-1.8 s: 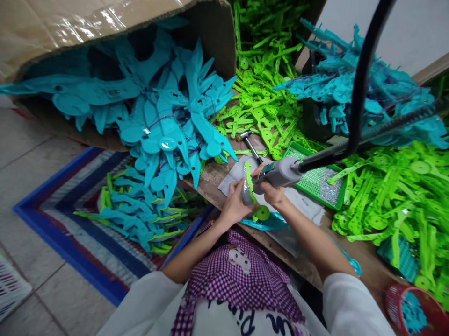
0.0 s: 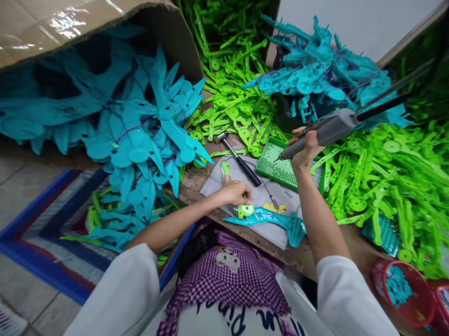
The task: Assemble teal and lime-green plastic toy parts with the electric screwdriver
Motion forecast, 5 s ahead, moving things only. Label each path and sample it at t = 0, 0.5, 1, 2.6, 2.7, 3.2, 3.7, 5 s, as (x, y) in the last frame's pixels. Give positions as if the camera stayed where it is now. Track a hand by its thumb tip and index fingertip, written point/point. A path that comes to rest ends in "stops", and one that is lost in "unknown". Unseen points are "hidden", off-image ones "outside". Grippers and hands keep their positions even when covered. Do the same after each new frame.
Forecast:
grey electric screwdriver: (321, 133) (290, 201) (264, 201) (317, 154) (369, 138) stops
lime-green toy limb with clear insert: (233, 191) (232, 190) (231, 189) (224, 186) (223, 188) (224, 187) stops
left hand: (250, 204)/(248, 202) (250, 205)/(248, 204) (247, 203)/(243, 200) (247, 223)/(250, 193) (245, 222)/(248, 193) (244, 221)/(247, 196) (243, 221)/(245, 199) (240, 209)/(242, 194)
right hand: (311, 129)/(302, 133) (269, 221)/(251, 203) (230, 225)/(235, 213) (281, 180)/(292, 173) (268, 199)/(275, 194) (246, 206)/(245, 207) stops

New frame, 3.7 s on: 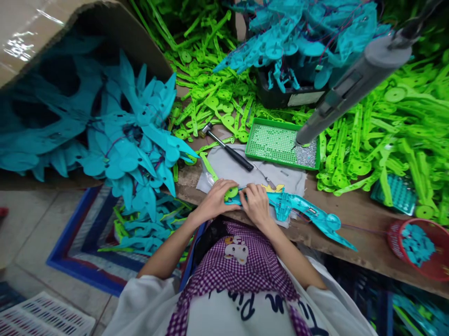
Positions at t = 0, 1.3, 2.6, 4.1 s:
lime-green toy limb with clear insert: (215, 178) (213, 177) (220, 181) (222, 197)
left hand: (240, 208)/(239, 187) (236, 197)/(235, 182) (238, 199)/(224, 179) (244, 198)/(230, 198)
right hand: (241, 192)/(242, 195) (241, 193)/(240, 192) (252, 191)/(248, 189) (257, 187)/(251, 189)

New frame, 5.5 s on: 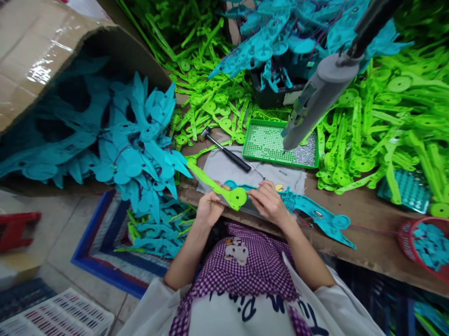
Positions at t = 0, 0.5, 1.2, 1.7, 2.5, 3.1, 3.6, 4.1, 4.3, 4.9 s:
grey electric screwdriver: (316, 101) (316, 101) (316, 101) (299, 90) (286, 107) (255, 137) (235, 165) (252, 151) (260, 144) (290, 99)
lime-green toy limb with clear insert: (216, 186) (216, 185) (211, 181) (218, 172) (217, 168) (217, 165) (215, 164) stops
left hand: (220, 198)/(219, 187) (218, 199)/(218, 186) (218, 190)/(214, 182) (219, 178)/(217, 169) (219, 174)/(217, 168) (224, 174)/(219, 165) (225, 175)/(220, 163) (225, 176)/(220, 163) (222, 172)/(219, 165) unknown
right hand: (251, 199)/(244, 195) (253, 198)/(241, 191) (252, 189)/(245, 179) (285, 116)/(328, 68) (265, 130)/(305, 105) (235, 144)/(236, 139) (222, 172)/(220, 165) unknown

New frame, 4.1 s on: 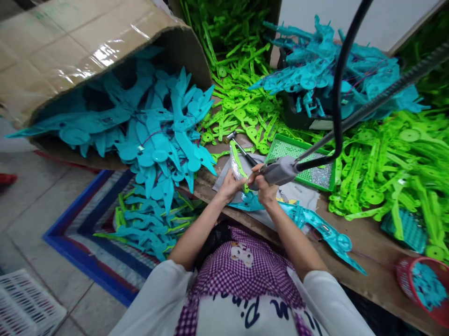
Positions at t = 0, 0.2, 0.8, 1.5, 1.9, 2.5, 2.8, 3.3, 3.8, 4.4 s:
grey electric screwdriver: (301, 162) (313, 158) (354, 127) stops
small manual screwdriver: (283, 195) hidden hidden hidden (279, 185) (268, 190) (264, 190) (262, 189) (261, 190) (258, 192)

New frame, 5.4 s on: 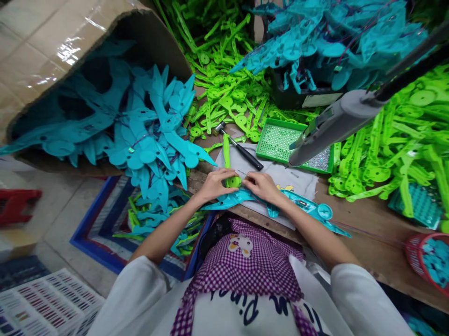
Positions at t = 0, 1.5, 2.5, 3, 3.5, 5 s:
small manual screwdriver: (248, 177) (245, 180) (242, 181) (240, 186) (238, 185) (273, 180)
left hand: (238, 189)/(238, 175) (236, 189)/(239, 177) (234, 190)/(234, 182) (233, 189)/(232, 183) (230, 189)/(231, 184) (234, 189)/(237, 181)
right hand: (244, 182)/(245, 184) (241, 184)/(238, 184) (238, 186)/(237, 186) (237, 188)/(237, 188) (238, 190)/(238, 191) (267, 174)/(269, 171)

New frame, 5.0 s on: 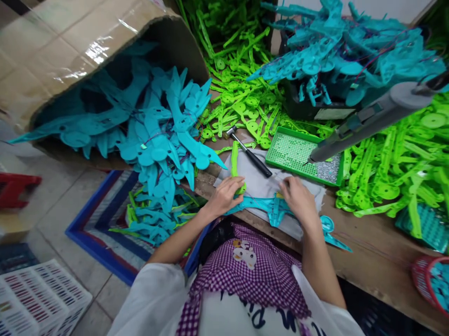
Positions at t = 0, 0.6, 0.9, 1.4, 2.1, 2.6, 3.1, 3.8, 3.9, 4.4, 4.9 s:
lime-green toy limb with clear insert: (235, 168) (236, 170) (234, 171) (237, 171) (238, 172) (240, 178) (242, 179) (245, 192) (253, 193) (235, 176) (233, 176)
long teal toy body: (276, 208) (276, 208) (276, 208) (276, 208) (276, 208) (276, 208) (276, 208) (280, 209) (284, 204) (292, 203) (299, 205)
left hand: (241, 193)/(245, 185) (244, 195)/(249, 187) (246, 193)/(250, 184) (250, 196)/(253, 183) (246, 176)/(241, 170) (246, 174)/(241, 176) (251, 179)/(242, 179) (225, 207)/(229, 200) (232, 202)/(236, 197) (235, 202)/(241, 196) (238, 205)/(244, 203)
right hand: (276, 181)/(278, 178) (253, 189)/(251, 189) (253, 191)/(253, 191) (252, 189)/(251, 191) (263, 187)/(266, 194) (265, 189)/(275, 197) (266, 192)/(275, 201) (273, 197)/(275, 204) (280, 197)/(281, 203) (256, 183)/(256, 188) (251, 185)/(254, 192)

